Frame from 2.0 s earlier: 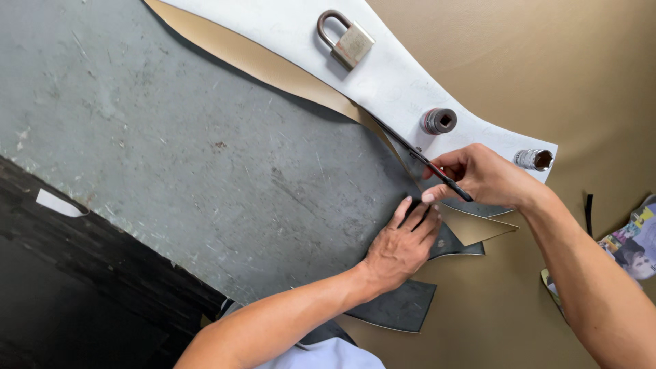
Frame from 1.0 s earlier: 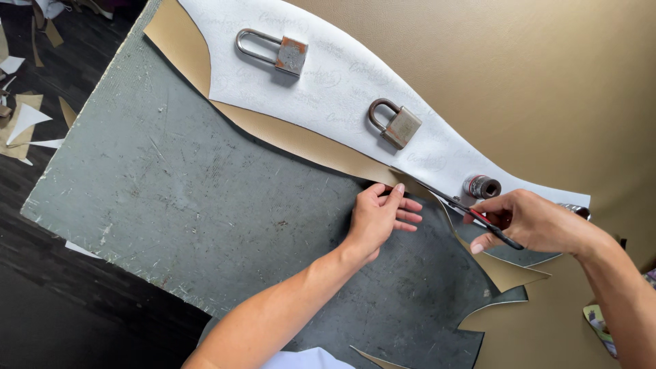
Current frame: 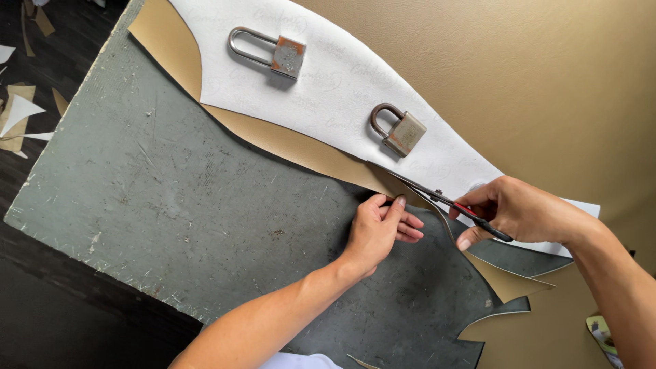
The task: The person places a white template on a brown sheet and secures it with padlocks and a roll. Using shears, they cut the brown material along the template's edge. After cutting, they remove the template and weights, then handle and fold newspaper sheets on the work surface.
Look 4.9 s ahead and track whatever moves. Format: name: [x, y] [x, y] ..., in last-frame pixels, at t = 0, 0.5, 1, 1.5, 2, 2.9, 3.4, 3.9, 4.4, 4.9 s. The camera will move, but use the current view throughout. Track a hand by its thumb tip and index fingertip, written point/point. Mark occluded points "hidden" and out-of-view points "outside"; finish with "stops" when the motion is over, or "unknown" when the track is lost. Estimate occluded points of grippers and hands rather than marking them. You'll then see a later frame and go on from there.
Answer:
red and black handled shears: [437, 197] [419, 186] [386, 169] [363, 157] [346, 147] [296, 125] [277, 123] [397, 200] [250, 234] [252, 200]
long narrow brown leather strip: [364, 176] [365, 175] [360, 175] [356, 174] [358, 174] [360, 177] [366, 178] [72, 197] hidden hidden
left hand: [400, 197]/[410, 206] [401, 199]/[409, 208] [400, 200]/[407, 213] [403, 205]/[413, 213] [411, 203]/[418, 220] [413, 204]/[419, 228] [416, 204]/[423, 225] [4, 275]/[3, 263] [172, 120]/[175, 103] [243, 101]/[255, 81]
right hand: [453, 247]/[458, 220] [431, 235]/[434, 208] [403, 218]/[404, 193] [379, 204]/[382, 177] [357, 193]/[363, 164] [310, 174]/[320, 146] [297, 173]/[307, 151] [382, 242]/[382, 227] [239, 273]/[247, 263] [220, 240]/[238, 229]

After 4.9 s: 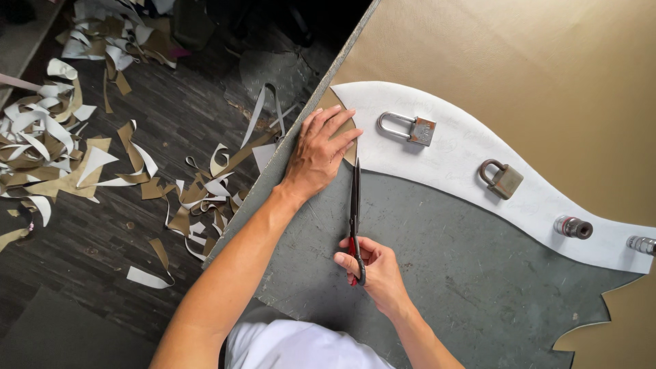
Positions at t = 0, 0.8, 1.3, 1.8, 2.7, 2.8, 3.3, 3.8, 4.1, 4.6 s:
red and black handled shears: [354, 223] [347, 213] [352, 199] [360, 190] [375, 159] [376, 159] [367, 134] [442, 181] [509, 271] [598, 319]
silver long-shackle padlock with rust spots: [416, 130] [416, 130] [416, 130] [416, 130] [416, 130] [416, 130] [416, 130] [416, 130] [401, 93] [392, 65]
small wedge-shaped brown leather piece: [333, 106] [333, 106] [333, 106] [328, 106] [328, 113] [329, 115] [333, 113] [318, 82] stops
left hand: [348, 147]/[360, 132] [344, 141]/[357, 125] [346, 141]/[349, 110] [348, 146]/[339, 144] [347, 146]/[340, 145] [347, 146]/[339, 147] [348, 146]/[340, 148] [379, 116]/[375, 90] [434, 128]/[445, 97] [502, 167]/[519, 143]
right hand: [336, 257]/[340, 248] [327, 242]/[333, 239] [334, 232]/[338, 228] [347, 225]/[351, 223] [378, 198]/[381, 193] [378, 194]/[381, 188] [372, 173]/[374, 165] [431, 221]/[431, 211] [491, 301]/[488, 290] [584, 344]/[557, 332]

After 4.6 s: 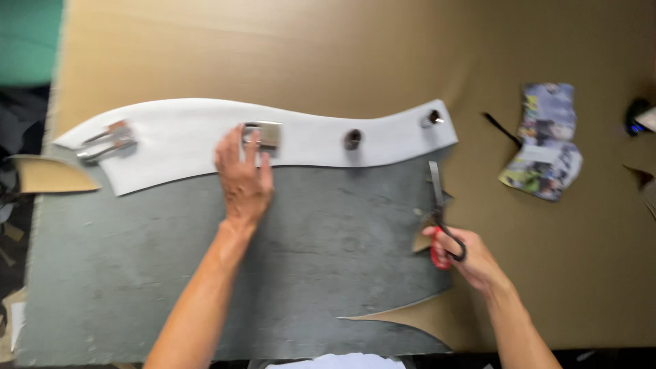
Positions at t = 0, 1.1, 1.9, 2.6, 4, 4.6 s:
red and black handled shears: [439, 210] [469, 101] [449, 108] [441, 109] [415, 109] [407, 112]
shiny chrome socket: [433, 118] [433, 118] [433, 118] [433, 118] [430, 136] [433, 134]
left hand: [266, 159]/[256, 136] [442, 140]/[442, 115] [442, 143]/[442, 122] [433, 148]/[439, 125] [442, 136]/[433, 125] [450, 137]/[438, 123]
right hand: [438, 239]/[427, 240] [504, 112]/[486, 109] [488, 113]/[472, 109] [476, 118]/[461, 111] [448, 125]/[431, 113] [439, 127]/[424, 114]

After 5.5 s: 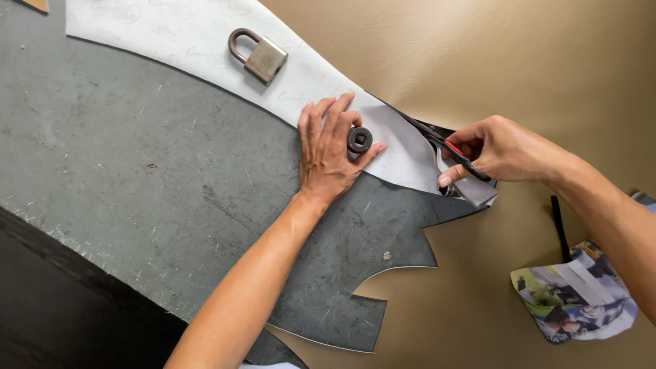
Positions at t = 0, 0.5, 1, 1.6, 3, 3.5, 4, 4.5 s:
red and black handled shears: [430, 133] [419, 123] [398, 106] [381, 79] [340, 33] [313, 1] outside outside
left hand: [386, 146]/[358, 123] [388, 146]/[360, 122] [387, 141]/[360, 116] [397, 141]/[367, 109] [244, 13]/outside [245, 12]/outside [239, 5]/outside outside
right hand: [440, 185]/[455, 168] [425, 175]/[441, 160] [401, 154]/[414, 141] [383, 126]/[388, 108] [330, 68]/[352, 64] [307, 39]/[330, 32] [290, 11]/[312, 6] outside

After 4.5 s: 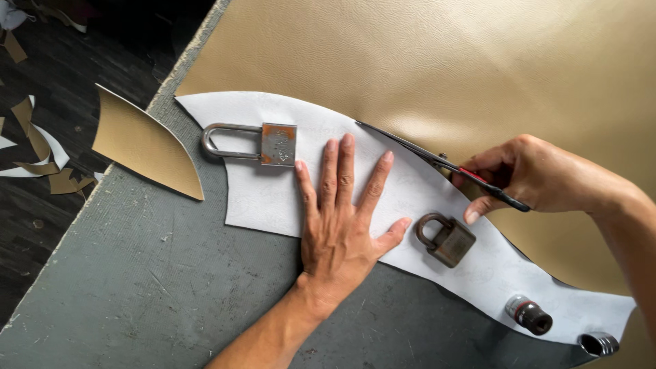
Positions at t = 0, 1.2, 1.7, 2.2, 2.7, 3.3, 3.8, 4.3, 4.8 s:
red and black handled shears: [441, 161] [393, 114] [379, 94] [363, 77] [322, 71] [493, 137] outside outside outside
silver long-shackle padlock with rust spots: [269, 145] [269, 145] [269, 145] [269, 145] [269, 145] [269, 145] [269, 145] [334, 153] [370, 360]
left hand: [408, 224]/[387, 154] [413, 226]/[395, 156] [416, 229]/[396, 154] [418, 231]/[400, 153] [421, 233]/[401, 155] [409, 224]/[406, 186] [224, 144]/[183, 112] [352, 144]/[345, 111] [392, 257]/[401, 233]
right hand: [459, 219]/[457, 187] [414, 176]/[417, 142] [414, 156]/[409, 117] [407, 132]/[398, 96] [376, 118]/[369, 77] [467, 212]/[483, 177] outside outside outside

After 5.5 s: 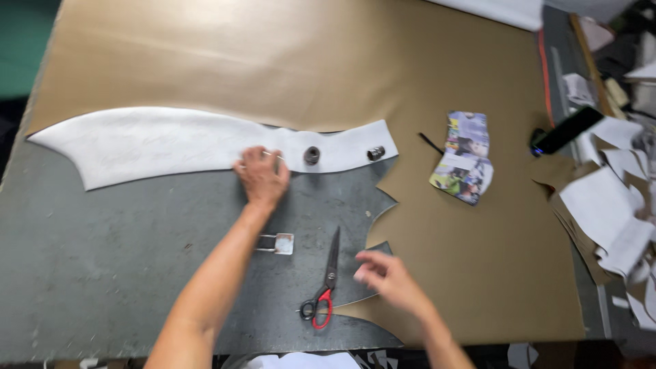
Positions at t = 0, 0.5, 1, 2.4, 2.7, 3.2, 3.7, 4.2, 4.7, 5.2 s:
long curved white template: [210, 141] [210, 141] [210, 141] [237, 153] [240, 150] [325, 261] outside outside stops
dull brass padlock with dark shackle: [269, 157] [248, 235] [188, 257] [225, 267] [225, 267] hidden hidden hidden hidden hidden
shiny chrome socket: [376, 154] [365, 133] [249, 238] [247, 290] [247, 290] hidden hidden hidden hidden hidden
left hand: [284, 164]/[279, 154] [279, 238]/[274, 219] [235, 246]/[220, 229] [281, 180]/[272, 160] [233, 162]/[237, 151] [317, 319]/[321, 301] outside outside unknown
right hand: [359, 273]/[359, 257] [355, 129]/[361, 124] [251, 243]/[247, 225] [353, 318]/[354, 303] [365, 357]/[365, 343] outside outside outside outside outside

